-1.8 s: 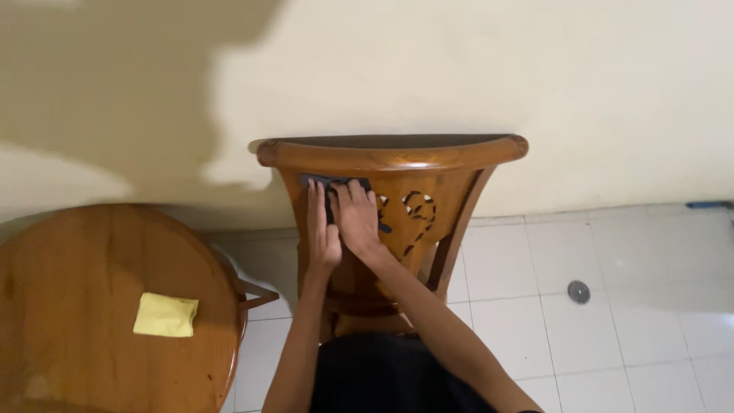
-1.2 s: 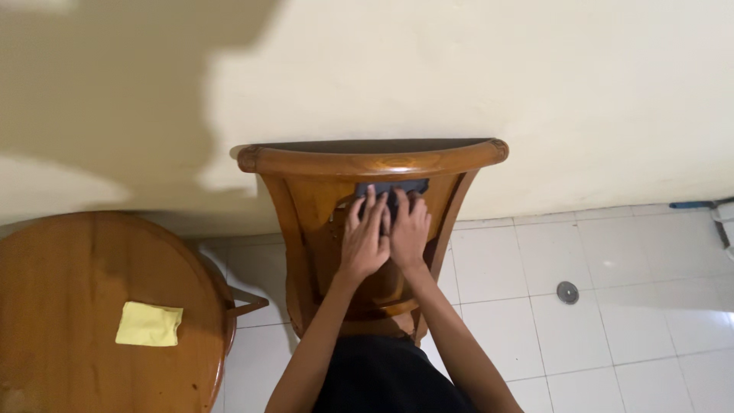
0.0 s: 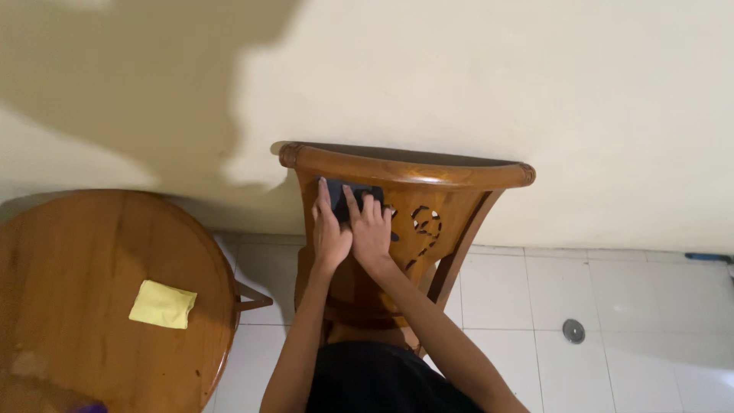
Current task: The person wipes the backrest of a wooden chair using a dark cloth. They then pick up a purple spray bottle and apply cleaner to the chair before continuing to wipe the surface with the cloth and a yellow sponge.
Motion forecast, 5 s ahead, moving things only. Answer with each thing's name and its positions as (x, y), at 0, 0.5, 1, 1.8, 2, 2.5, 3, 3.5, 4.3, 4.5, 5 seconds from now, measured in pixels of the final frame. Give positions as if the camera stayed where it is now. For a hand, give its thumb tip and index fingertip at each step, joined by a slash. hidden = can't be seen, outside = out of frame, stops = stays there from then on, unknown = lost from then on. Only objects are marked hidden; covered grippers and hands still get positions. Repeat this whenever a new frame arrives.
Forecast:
dark gray cloth: (353, 200) (420, 204) (457, 201) (441, 234) (446, 223) (442, 235) (417, 271) (443, 223) (451, 207) (416, 230) (416, 220)
left hand: (349, 217)/(320, 180) (404, 244)/(413, 207) (445, 245)/(452, 204) (421, 277)/(431, 239) (432, 265)/(439, 225) (421, 272)/(428, 241) (402, 302)/(408, 275) (420, 263)/(425, 231) (401, 249)/(400, 221) (374, 260)/(369, 233) (351, 267)/(344, 240)
right hand: (354, 218)/(351, 186) (413, 222)/(430, 199) (466, 202)/(487, 188) (435, 240)/(458, 229) (445, 228)/(471, 214) (440, 238)/(466, 224) (417, 276)/(428, 275) (432, 237)/(450, 217) (434, 217)/(450, 205) (409, 236)/(409, 227) (399, 233)/(405, 217)

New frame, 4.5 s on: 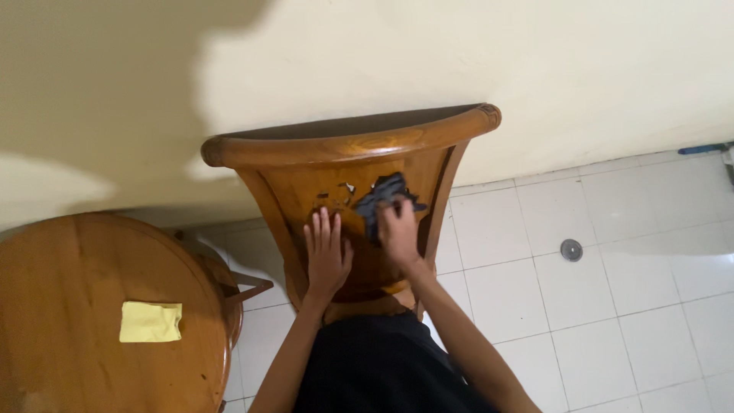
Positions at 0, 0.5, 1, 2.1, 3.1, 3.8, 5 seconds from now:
dark gray cloth: (385, 202) (382, 193) (384, 196) (359, 229) (353, 217) (398, 223) (397, 244)
left hand: (347, 241)/(336, 215) (324, 253)/(310, 228) (323, 261)/(311, 236) (309, 260)/(301, 241) (311, 270)/(311, 254) (337, 274)/(327, 246) (329, 269)/(332, 252)
right hand: (379, 210)/(377, 200) (367, 210)/(369, 192) (380, 203)/(387, 184) (337, 242)/(331, 230) (350, 232)/(336, 217) (404, 227)/(409, 213) (405, 245)/(407, 235)

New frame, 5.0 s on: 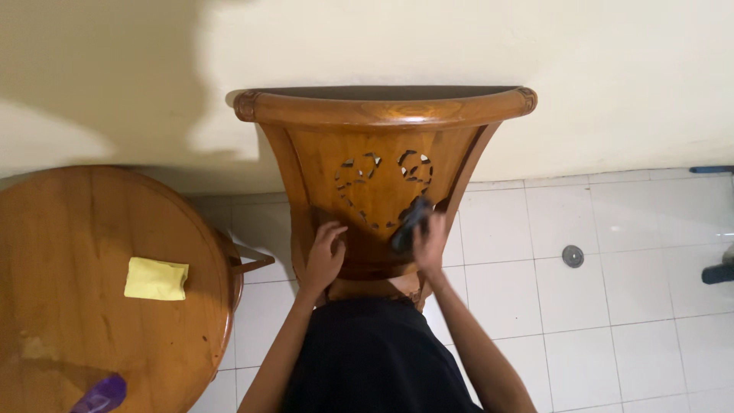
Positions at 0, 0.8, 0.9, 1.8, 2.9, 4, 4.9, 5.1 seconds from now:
dark gray cloth: (411, 224) (439, 160) (436, 159) (332, 161) (333, 147) (343, 175) (333, 149) (340, 190)
left hand: (341, 243)/(345, 226) (350, 241)/(345, 202) (350, 240)/(345, 201) (312, 208)/(299, 178) (311, 213)/(290, 185) (313, 230)/(299, 196) (310, 236)/(296, 203) (312, 262)/(301, 237)
right hand: (419, 226)/(422, 215) (451, 150)/(471, 136) (451, 148)/(470, 132) (309, 173)/(304, 142) (326, 161)/(304, 135) (332, 189)/(313, 168) (322, 167)/(299, 142) (334, 203)/(315, 186)

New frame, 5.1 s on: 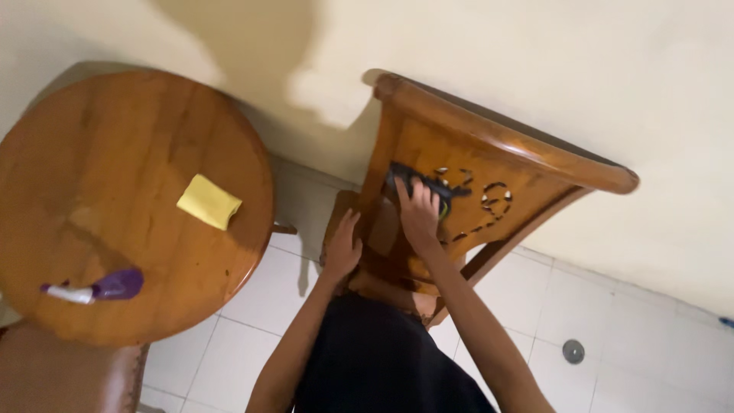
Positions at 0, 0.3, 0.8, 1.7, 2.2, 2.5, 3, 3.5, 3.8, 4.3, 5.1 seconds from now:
dark gray cloth: (421, 188) (393, 249) (381, 336) outside (187, 404) (140, 403) (146, 368) (270, 329) (332, 335) (347, 298) (370, 308)
purple spray bottle: (107, 287) (107, 287) (107, 287) (107, 287) (107, 287) (136, 319) (146, 332) (262, 331) (342, 345) (411, 357) (478, 324)
left hand: (356, 242)/(358, 215) (357, 276)/(356, 256) (370, 331)/(367, 314) outside/(313, 401) outside/(171, 397) outside/(126, 400) (129, 374)/(134, 364) (256, 311)/(276, 307) (329, 317)/(338, 311) (336, 293)/(338, 286) (361, 304)/(358, 291)
right hand: (409, 197)/(401, 175) (398, 244)/(395, 225) (394, 323)/(384, 317) (335, 407)/(321, 403) (170, 367)/(183, 353) (120, 330)/(129, 300) (146, 329)/(156, 318) (266, 336)/(286, 308) (347, 331)/(354, 315) (422, 321)/(419, 315) (498, 296)/(492, 287)

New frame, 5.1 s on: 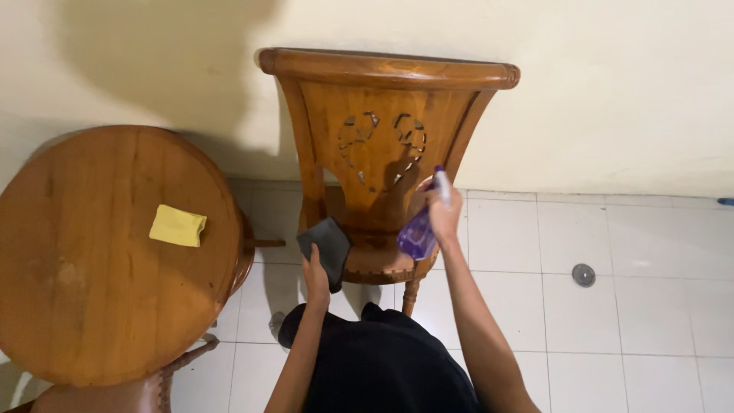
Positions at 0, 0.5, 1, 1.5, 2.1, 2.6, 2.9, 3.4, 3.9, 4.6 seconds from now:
dark gray cloth: (326, 249) (300, 257) (257, 301) (194, 387) (172, 372) (187, 378) (180, 336) (291, 283) (372, 251) (453, 136)
purple spray bottle: (423, 226) (366, 232) (312, 261) (196, 297) (136, 293) stops
folded yellow cloth: (178, 226) (178, 226) (178, 226) (178, 226) (178, 226) (171, 236) (205, 265) (278, 245) (335, 223) (331, 253)
left hand: (312, 245)/(313, 240) (285, 256)/(291, 249) (239, 308)/(243, 300) (175, 399)/(181, 387) (154, 380)/(163, 371) (179, 383)/(191, 379) (196, 342)/(190, 334) (272, 274)/(276, 274) (355, 244)/(351, 239) (332, 258)/(321, 251)
right hand: (432, 193)/(423, 187) (362, 194)/(359, 191) (295, 238)/(301, 237) (180, 296)/(193, 291) (179, 289)/(161, 268) (195, 242)/(199, 236) (225, 262)/(237, 261) (325, 254)/(308, 261) (388, 250)/(384, 253) (445, 158)/(446, 139)

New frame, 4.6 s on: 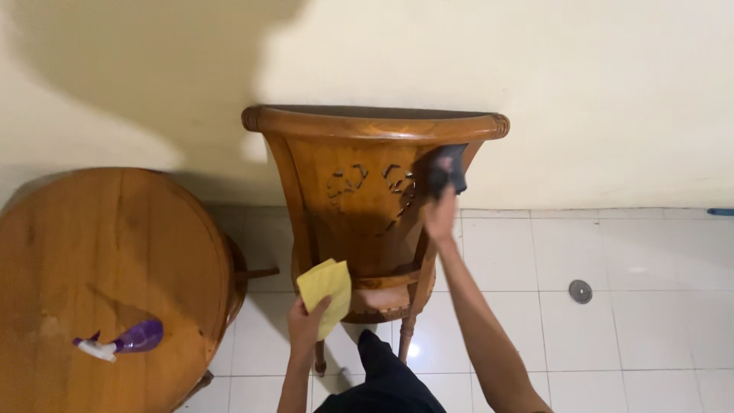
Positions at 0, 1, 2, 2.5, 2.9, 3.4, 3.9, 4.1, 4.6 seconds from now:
dark gray cloth: (445, 171) (408, 167) (347, 180) (392, 170) (412, 193) (398, 216) (380, 223) (405, 205) (391, 236)
folded yellow cloth: (326, 294) (317, 265) (298, 253) (301, 244) (306, 234) (294, 235) (289, 243) (292, 244) (299, 247)
left hand: (327, 298)/(316, 289) (310, 259)/(299, 247) (291, 244)/(281, 233) (295, 238)/(285, 226) (301, 228)/(291, 219) (285, 225)/(282, 221) (281, 234)/(277, 227) (284, 234)/(281, 228) (291, 238)/(289, 233)
right hand: (439, 193)/(438, 173) (396, 190)/(397, 152) (344, 210)/(325, 175) (377, 195)/(368, 158) (407, 217)/(406, 181) (395, 242)/(381, 206) (376, 246)/(359, 215) (407, 230)/(406, 191) (388, 264)/(376, 232)

